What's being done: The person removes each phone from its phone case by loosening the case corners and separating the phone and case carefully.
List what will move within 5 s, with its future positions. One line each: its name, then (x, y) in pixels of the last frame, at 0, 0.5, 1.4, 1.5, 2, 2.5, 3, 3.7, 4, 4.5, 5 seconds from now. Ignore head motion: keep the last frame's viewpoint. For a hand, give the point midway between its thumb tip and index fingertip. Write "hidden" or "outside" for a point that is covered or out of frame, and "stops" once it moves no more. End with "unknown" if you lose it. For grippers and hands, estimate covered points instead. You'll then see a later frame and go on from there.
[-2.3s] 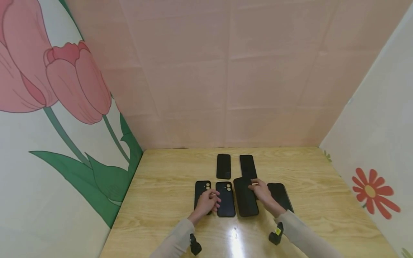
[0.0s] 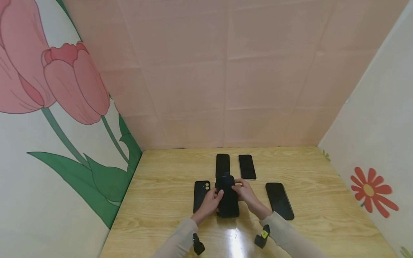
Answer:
black smartphone: (228, 196) (228, 196) (228, 194) (228, 194) (227, 194) (226, 194) (223, 192) (221, 189) (219, 187) stops
black phone case: (228, 196) (228, 197) (228, 195) (228, 195) (227, 194) (226, 195) (223, 193) (221, 190) (219, 188) stops
left hand: (230, 192) (230, 192) (231, 189) (230, 188) (230, 189) (229, 190) (225, 189) (223, 187) (222, 185) stops

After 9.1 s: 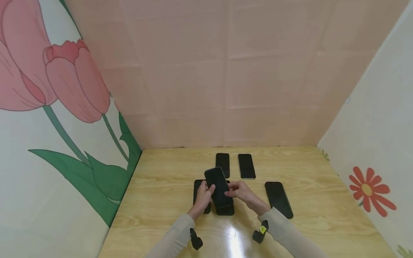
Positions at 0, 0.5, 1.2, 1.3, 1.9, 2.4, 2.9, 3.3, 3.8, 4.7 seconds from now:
black smartphone: (219, 187) (217, 187) (218, 187) (218, 188) (220, 188) (223, 188) (224, 188) (229, 186) (242, 177) (262, 168)
right hand: (232, 192) (233, 191) (236, 193) (237, 194) (237, 196) (239, 195) (242, 195) (246, 194) (259, 185) (279, 175)

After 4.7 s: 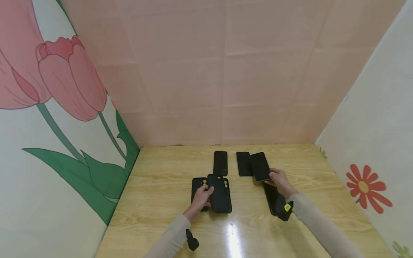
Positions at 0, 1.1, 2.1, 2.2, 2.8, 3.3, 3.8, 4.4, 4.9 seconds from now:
black phone case: (219, 193) (218, 193) (220, 193) (220, 193) (223, 193) (227, 194) (236, 196) (244, 198) (247, 196)
left hand: (220, 188) (220, 188) (222, 188) (223, 188) (226, 188) (230, 190) (236, 189) (243, 190) (247, 191)
right hand: (277, 173) (282, 167) (284, 170) (285, 169) (285, 171) (282, 178) (280, 181) stops

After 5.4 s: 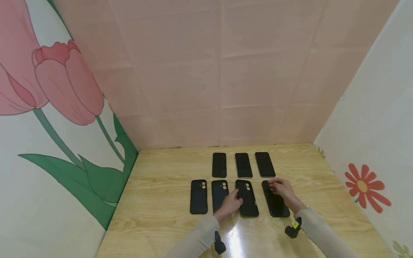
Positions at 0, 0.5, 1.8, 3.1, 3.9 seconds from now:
left hand: (248, 194) (248, 196) (238, 199) (233, 198) (231, 197)
right hand: (279, 183) (279, 183) (285, 188) (283, 192) (286, 185)

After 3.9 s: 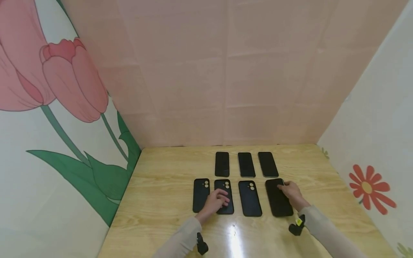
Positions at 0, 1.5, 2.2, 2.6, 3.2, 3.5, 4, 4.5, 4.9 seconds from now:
black smartphone: (279, 197) (264, 192) (252, 192) (245, 188) (241, 186) (239, 186) (235, 188) (233, 191) (233, 191)
black phone case: (279, 198) (264, 193) (252, 193) (245, 189) (241, 187) (239, 187) (235, 188) (231, 190) (231, 191)
left hand: (234, 197) (238, 194) (240, 191) (246, 188) (244, 188) (243, 187) (239, 188) (235, 186) (235, 186)
right hand: (290, 185) (275, 178) (265, 179) (259, 175) (256, 174) (254, 172) (253, 174) (249, 178) (249, 179)

